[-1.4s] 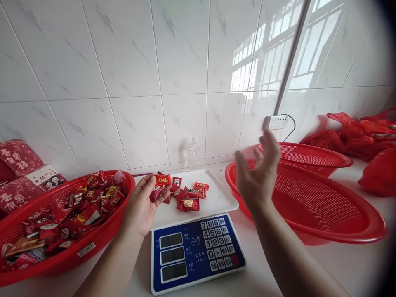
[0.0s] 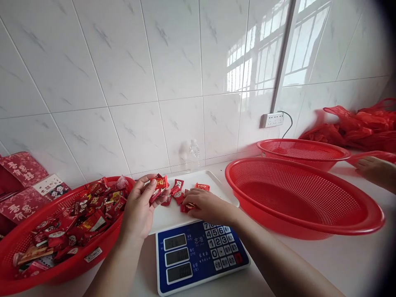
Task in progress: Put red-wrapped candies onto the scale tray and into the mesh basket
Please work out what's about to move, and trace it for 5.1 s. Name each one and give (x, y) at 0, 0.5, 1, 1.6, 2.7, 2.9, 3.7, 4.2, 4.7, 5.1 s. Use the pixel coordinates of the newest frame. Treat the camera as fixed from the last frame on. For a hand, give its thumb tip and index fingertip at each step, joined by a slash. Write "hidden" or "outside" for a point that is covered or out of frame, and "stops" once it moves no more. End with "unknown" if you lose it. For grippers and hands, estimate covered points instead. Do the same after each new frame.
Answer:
small red candy with yellow lettering: (161, 183) (164, 184) (166, 185) (169, 186) (167, 186) (167, 186) (155, 182) (158, 184) (165, 192) (173, 198)
red candy packet with gold picture: (187, 206) hidden hidden (307, 206) stops
long red candy packet: (195, 194) (195, 194) (195, 194) (197, 195) (270, 189) stops
left hand: (159, 179)/(155, 177) (161, 180)/(157, 178) (163, 181)/(158, 178) (165, 182)/(162, 180) (163, 182)/(161, 180) (162, 182)/(160, 180) (150, 178)/(149, 175) (150, 180)/(151, 177) (161, 185)/(160, 177) (171, 189)/(168, 178)
right hand: (189, 213)/(183, 212) (190, 189)/(186, 192) (230, 165)/(227, 155) (196, 196)/(193, 195) (203, 195)/(197, 195) (214, 189)/(205, 189) unknown

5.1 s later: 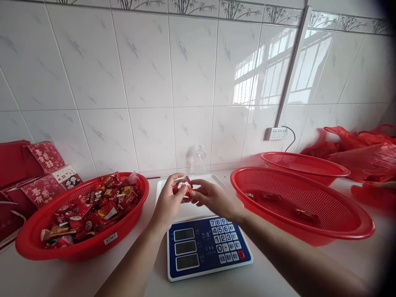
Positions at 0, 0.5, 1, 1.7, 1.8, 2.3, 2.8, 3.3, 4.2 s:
small red candy with yellow lettering: (189, 192) (189, 189) (198, 200) stops
dark red square candy with white print: (182, 186) (182, 186) (192, 196) stops
large red snack packet with clear window: hidden hidden hidden hidden hidden hidden hidden (167, 175) (175, 184)
left hand: (189, 183)/(185, 175) (187, 186)/(184, 182) (191, 195)/(196, 196) (137, 192)/(133, 192) (124, 205)/(120, 201) (114, 231)/(119, 213) (117, 208)/(114, 203) (166, 169)/(159, 167) (172, 176)/(169, 177)
right hand: (191, 191)/(188, 184) (192, 187)/(190, 184) (208, 193)/(201, 190) (207, 190)/(202, 186) (206, 190)/(202, 186) (204, 191)/(200, 189) (206, 192)/(201, 187) (201, 189)/(196, 178) (205, 190)/(200, 186)

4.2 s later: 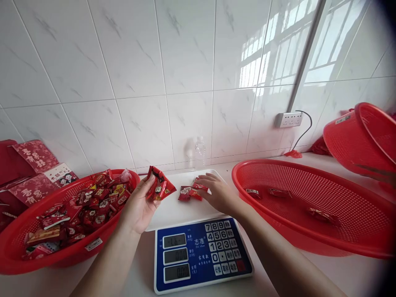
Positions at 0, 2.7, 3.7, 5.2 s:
large red snack packet with clear window: (161, 185) (238, 161) (216, 169) (179, 187)
right hand: (198, 190)/(193, 185) (231, 155)/(224, 155) (210, 169)/(206, 170) unknown

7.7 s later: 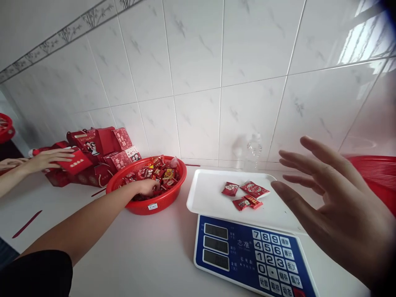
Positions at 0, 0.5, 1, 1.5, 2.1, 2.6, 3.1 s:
small bunch of red candies: hidden (174, 154) (234, 178) (225, 171) (236, 184) (234, 181) (230, 182)
left hand: (154, 195)/(158, 192) (180, 166)/(180, 157) (243, 188)/(240, 175) (223, 169)/(222, 164) (234, 197)/(235, 186) (243, 207)/(247, 194) (231, 200)/(233, 198)

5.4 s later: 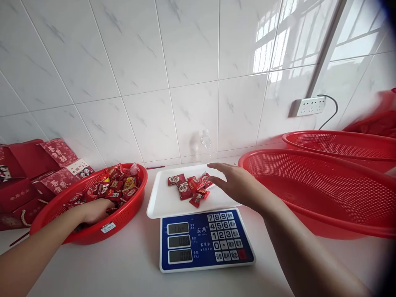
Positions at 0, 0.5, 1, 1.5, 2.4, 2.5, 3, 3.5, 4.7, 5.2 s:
handful of red-wrapped candies: hidden (103, 177) (124, 175) (150, 173) (154, 178) (155, 178) (151, 179) (139, 175) (125, 174) (131, 175)
maroon snack packet with white characters: hidden hidden hidden (158, 183) (168, 191) (171, 194) (176, 196) (188, 201) stops
right hand: (210, 176)/(207, 166) (207, 178)/(205, 169) (198, 181)/(195, 176) (172, 204)/(175, 214) (173, 197)/(180, 205) (174, 196)/(180, 199) (173, 196)/(179, 196) (193, 186)/(190, 185) (178, 175)/(189, 179) (214, 192)/(208, 188)

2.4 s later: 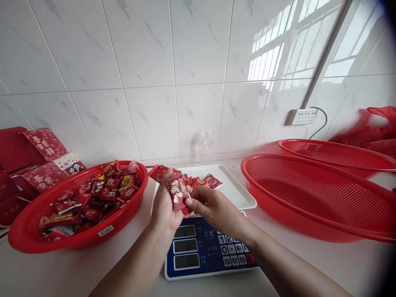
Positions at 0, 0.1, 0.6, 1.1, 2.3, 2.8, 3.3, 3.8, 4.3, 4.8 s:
handful of red-wrapped candies: (165, 177) (165, 177) (162, 178) (148, 173) (136, 170) (144, 172) (171, 183) (187, 184) (195, 190) (208, 180)
maroon snack packet with white characters: (178, 191) (181, 194) (188, 196) (196, 202) (192, 201) (192, 201) hidden hidden hidden hidden
right hand: (186, 198)/(192, 206) (186, 197)/(191, 200) (186, 197)/(192, 196) (202, 187)/(198, 185) (185, 174)/(194, 179) (222, 194)/(214, 189) (193, 219)/(183, 202) (202, 202)/(196, 202) (210, 210)/(207, 215) (223, 184)/(213, 186)

